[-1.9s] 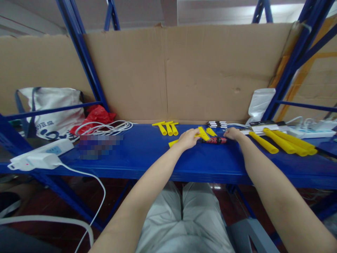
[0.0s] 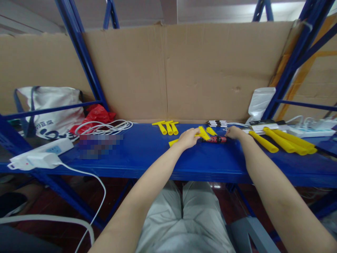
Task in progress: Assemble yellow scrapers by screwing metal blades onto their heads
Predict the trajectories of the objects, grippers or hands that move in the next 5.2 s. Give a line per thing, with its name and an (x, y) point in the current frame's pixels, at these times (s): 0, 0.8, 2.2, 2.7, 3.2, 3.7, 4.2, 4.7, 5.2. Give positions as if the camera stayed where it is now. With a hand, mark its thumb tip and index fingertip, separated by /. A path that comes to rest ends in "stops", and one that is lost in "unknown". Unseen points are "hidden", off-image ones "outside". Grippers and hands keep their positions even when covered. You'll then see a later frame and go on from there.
right hand: (225, 135)/(226, 136) (206, 128)/(205, 129) (201, 130)/(201, 132) (200, 131)/(200, 133) (198, 132)/(199, 136) (228, 128)/(224, 126) (230, 132)/(228, 129) (229, 132)/(226, 130) (227, 132)/(225, 132)

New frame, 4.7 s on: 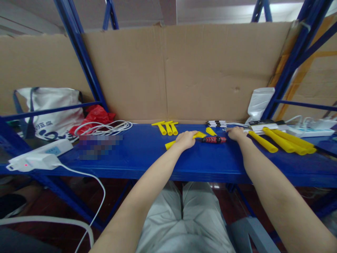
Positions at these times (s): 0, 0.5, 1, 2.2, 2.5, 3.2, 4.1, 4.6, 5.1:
yellow scraper: (195, 136) (195, 134) (183, 134) (186, 141) (186, 141) (184, 140) stops
red and black screwdriver: (210, 140) (210, 140) (210, 140) (210, 140) (210, 140) (209, 140) (214, 122) (215, 119) (214, 119)
left hand: (193, 139)/(197, 132) (193, 137)/(197, 130) (190, 126)/(190, 124) (195, 134)/(195, 132) (195, 132)/(195, 131) (191, 132)/(190, 131) stops
right hand: (229, 132)/(225, 130) (226, 132)/(224, 132) (217, 123)/(215, 125) (199, 128)/(199, 130) (198, 127)/(198, 125) (215, 143)/(216, 139) (222, 107)/(222, 112) (227, 105)/(225, 109) (226, 105)/(227, 111)

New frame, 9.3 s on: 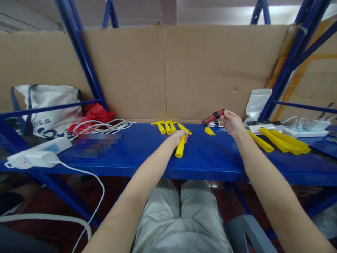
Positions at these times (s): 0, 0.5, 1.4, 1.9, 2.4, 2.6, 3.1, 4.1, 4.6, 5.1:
red and black screwdriver: (210, 119) (211, 121) (211, 121) (215, 123) (209, 128) (202, 132) (195, 136) stops
left hand: (187, 134)/(188, 133) (188, 134)/(189, 133) (188, 134)/(189, 133) (189, 133)/(189, 132) (186, 132)/(185, 126) (185, 132)/(183, 120) (186, 136)/(188, 124) (188, 135)/(194, 125) (190, 137)/(197, 130) (190, 138)/(197, 130)
right hand: (221, 109)/(223, 112) (222, 108)/(226, 113) (223, 108)/(227, 115) (228, 109)/(232, 115) (217, 117)/(221, 120) (209, 126)/(212, 128) (204, 133)/(207, 134) (225, 132)/(223, 129) (223, 132)/(222, 132) (218, 134)/(217, 136)

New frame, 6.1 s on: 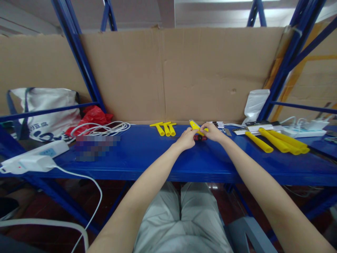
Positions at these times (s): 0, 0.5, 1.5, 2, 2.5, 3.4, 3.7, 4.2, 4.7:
yellow scraper: (194, 129) (195, 130) (191, 127) (184, 139) (187, 140) stops
left hand: (191, 139)/(199, 131) (191, 137)/(199, 129) (187, 136)/(196, 124) (187, 132)/(186, 122) (190, 135)/(190, 125) stops
right hand: (201, 130)/(201, 131) (202, 129)/(201, 129) (210, 121)/(207, 125) unknown

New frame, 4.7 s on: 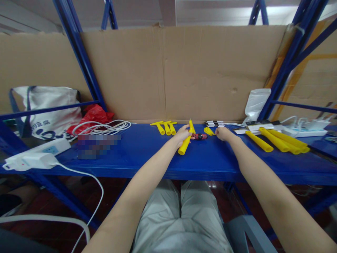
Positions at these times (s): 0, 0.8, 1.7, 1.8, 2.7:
left hand: (192, 134)/(191, 124) (192, 134)/(191, 124) (198, 134)/(198, 122) stops
right hand: (218, 135)/(215, 135) (218, 134)/(215, 134) (201, 125)/(202, 124) stops

